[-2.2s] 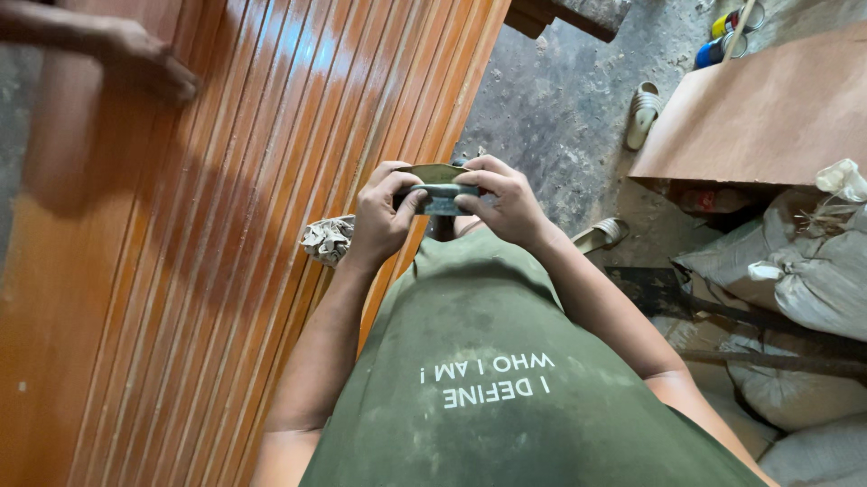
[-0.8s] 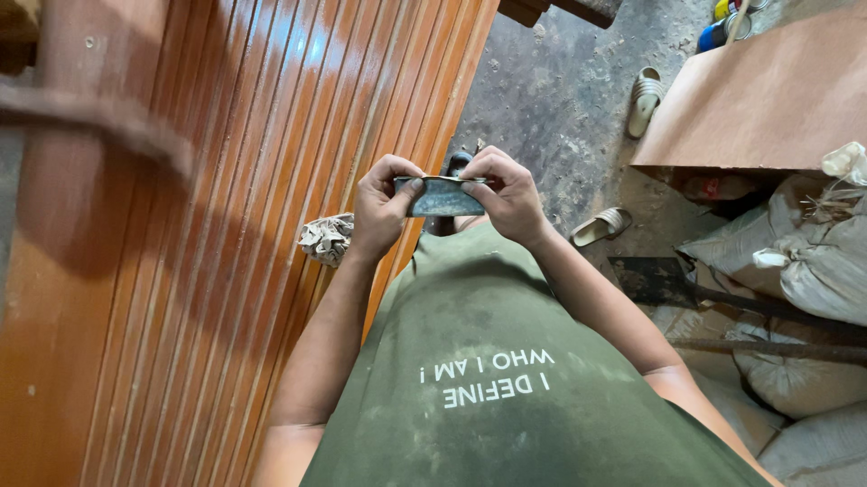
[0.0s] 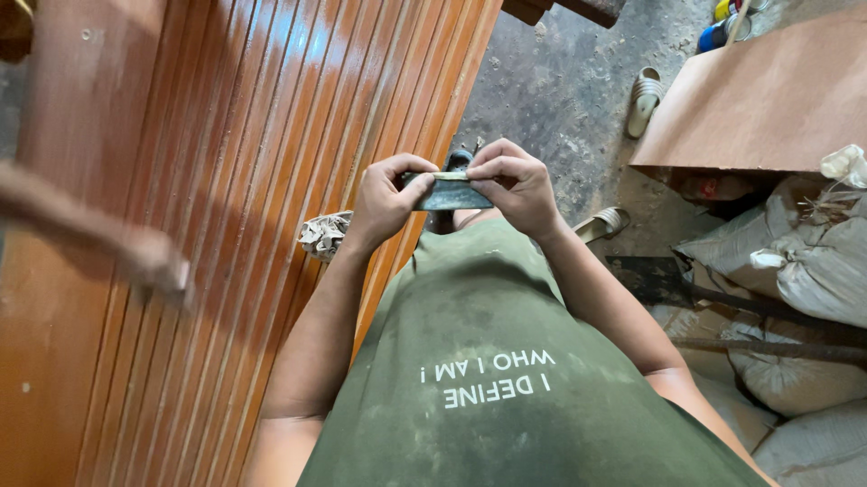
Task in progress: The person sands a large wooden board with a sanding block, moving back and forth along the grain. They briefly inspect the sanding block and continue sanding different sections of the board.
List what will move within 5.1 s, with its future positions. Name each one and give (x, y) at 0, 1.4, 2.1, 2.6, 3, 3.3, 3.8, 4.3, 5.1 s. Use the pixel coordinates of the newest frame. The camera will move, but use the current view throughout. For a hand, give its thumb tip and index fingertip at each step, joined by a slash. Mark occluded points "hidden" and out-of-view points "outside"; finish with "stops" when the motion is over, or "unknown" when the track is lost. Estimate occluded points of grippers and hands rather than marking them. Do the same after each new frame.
green sandpaper sanding block: (450, 192) (456, 212) (457, 200) (458, 198) (453, 204) (451, 198) (452, 190) (457, 187) (462, 185)
left hand: (431, 177)/(435, 173) (448, 215)/(440, 178) (449, 201)/(430, 163) (447, 203)/(434, 189) (439, 195)/(439, 182) (432, 189)/(432, 177) (434, 184)/(428, 162) (437, 182)/(437, 173) (439, 178)/(430, 165)
right hand: (474, 183)/(469, 173) (471, 188)/(466, 193) (468, 190)/(466, 192) (463, 189)/(473, 196) (467, 191)/(468, 195) (471, 209)/(476, 188) (472, 189)/(476, 183) (473, 187)/(481, 179) (481, 183)/(485, 172)

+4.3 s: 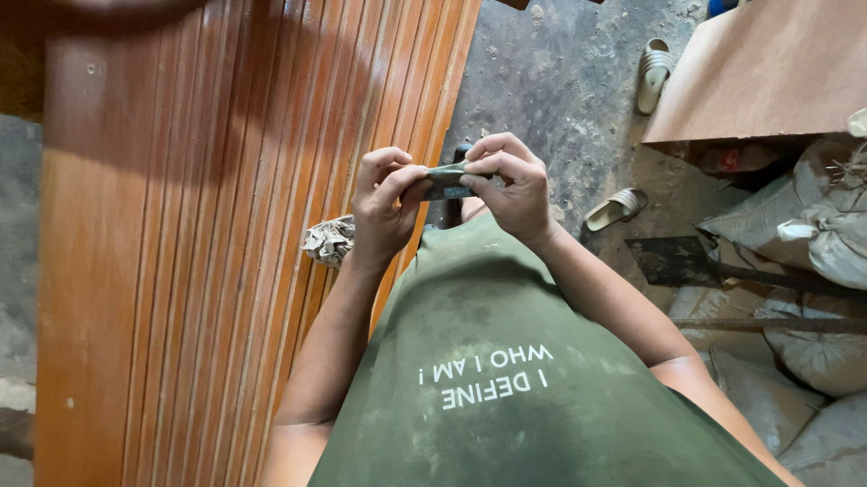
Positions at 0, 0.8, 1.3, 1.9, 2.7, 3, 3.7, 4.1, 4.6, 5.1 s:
green sandpaper sanding block: (446, 181) (450, 179) (451, 179) (460, 181) (452, 178) (455, 176) (461, 178) (468, 179) (466, 176) (465, 167)
left hand: (426, 178)/(423, 170) (427, 174)/(415, 162) (424, 174)/(417, 173) (439, 177)/(441, 170) (430, 178)/(428, 175) (430, 176)/(430, 177) (445, 184)/(444, 176) (456, 180)/(452, 177) (446, 177)/(443, 164) (447, 172)/(446, 169)
right hand: (463, 180)/(470, 171) (470, 175)/(472, 163) (473, 174)/(483, 169) (478, 174)/(485, 172) (472, 176)/(477, 171) (473, 179)/(480, 180) (481, 175)/(490, 176) (479, 180)/(490, 179) (493, 171)/(499, 166) (486, 173)/(486, 168)

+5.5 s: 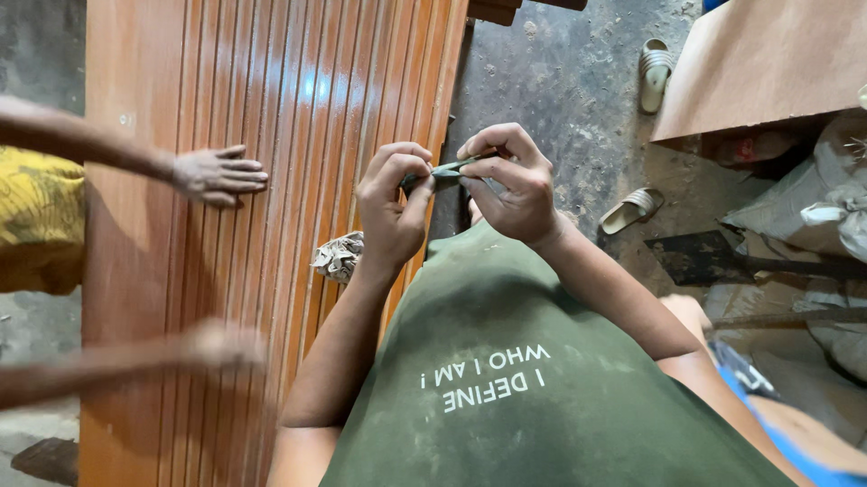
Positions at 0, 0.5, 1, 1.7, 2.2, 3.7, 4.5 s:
green sandpaper sanding block: (447, 170) (454, 172) (449, 163) (453, 164) (456, 174) (457, 176) (448, 192)
left hand: (429, 174)/(426, 173) (448, 173)/(445, 170) (431, 169)/(426, 146) (436, 169)/(427, 162) (431, 173)/(415, 160) (439, 168)/(442, 156) (424, 175)/(427, 172)
right hand: (466, 174)/(466, 169) (464, 175)/(467, 168) (474, 171)/(476, 163) (473, 166)/(477, 159) (475, 166)/(490, 160) (469, 168)/(477, 161) (463, 170)/(471, 173)

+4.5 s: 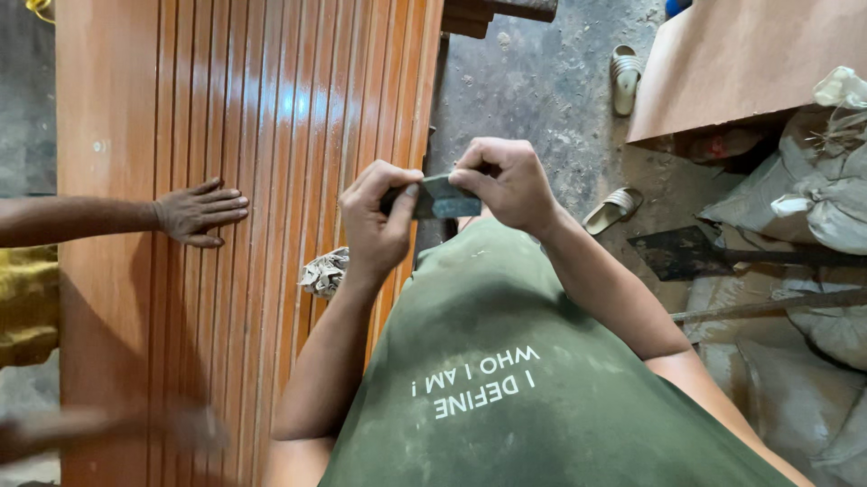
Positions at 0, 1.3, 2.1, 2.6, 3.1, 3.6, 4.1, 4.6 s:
green sandpaper sanding block: (440, 198) (403, 121) (395, 96) (446, 0) (425, 105) (425, 81) outside outside
left hand: (414, 181)/(417, 177) (374, 113)/(375, 122) (368, 93)/(371, 106) (341, 110)/(302, 98) (340, 126)/(301, 111) (337, 137)/(301, 120) (335, 136)/(299, 122) (333, 140)/(299, 129)
right hand: (456, 174)/(464, 177) (404, 96)/(416, 117) (406, 61)/(378, 90) (446, 9)/(432, 13) (416, 115)/(418, 77) (430, 75)/(421, 35) outside outside

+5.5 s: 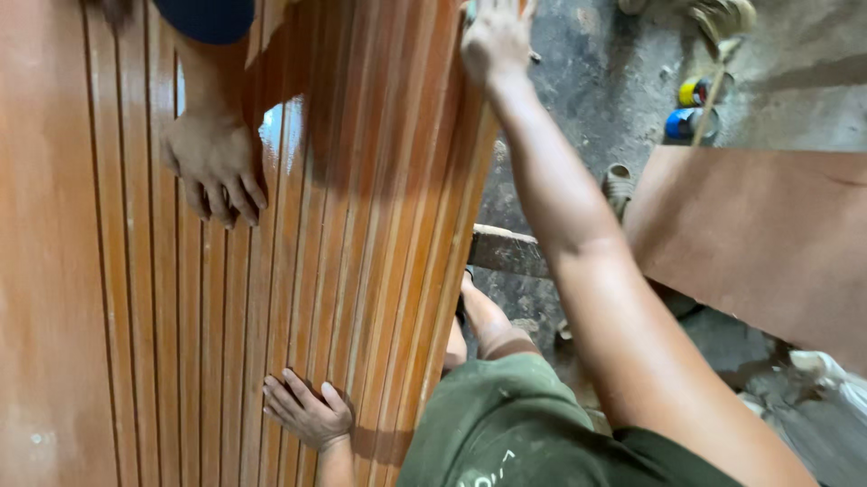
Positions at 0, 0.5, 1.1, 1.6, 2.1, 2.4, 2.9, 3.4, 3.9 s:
green sandpaper sanding block: (485, 8) outside (477, 38) (475, 42) (473, 8) (444, 135) (453, 102) (455, 72) (457, 3)
right hand: (467, 24)/outside (474, 12)/outside (468, 52)/outside (456, 55)/(479, 3) (462, 27)/outside (437, 136)/(441, 93) (447, 104)/(452, 59) (445, 67)/(452, 18) (440, 13)/outside

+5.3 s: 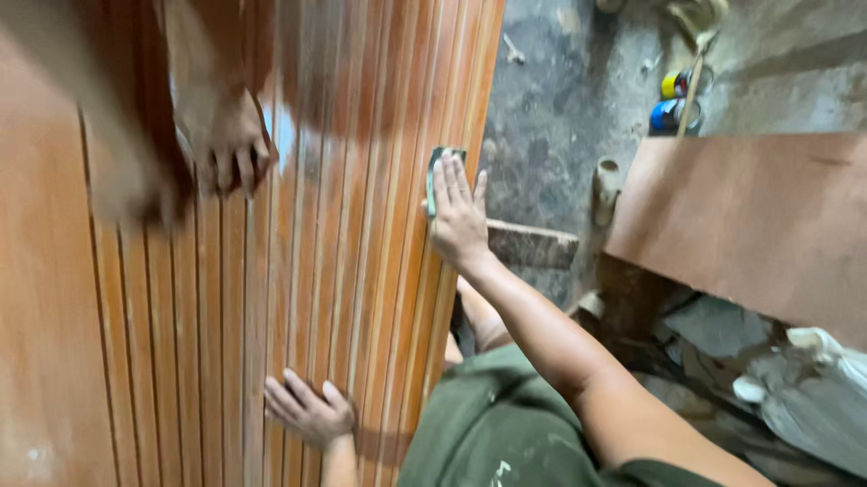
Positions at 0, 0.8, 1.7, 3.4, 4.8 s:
green sandpaper sanding block: (444, 180) (458, 61) (443, 189) hidden hidden
right hand: (434, 178)/(445, 138) (447, 66)/(467, 25) (428, 187)/(440, 154) (476, 32)/(475, 32) unknown

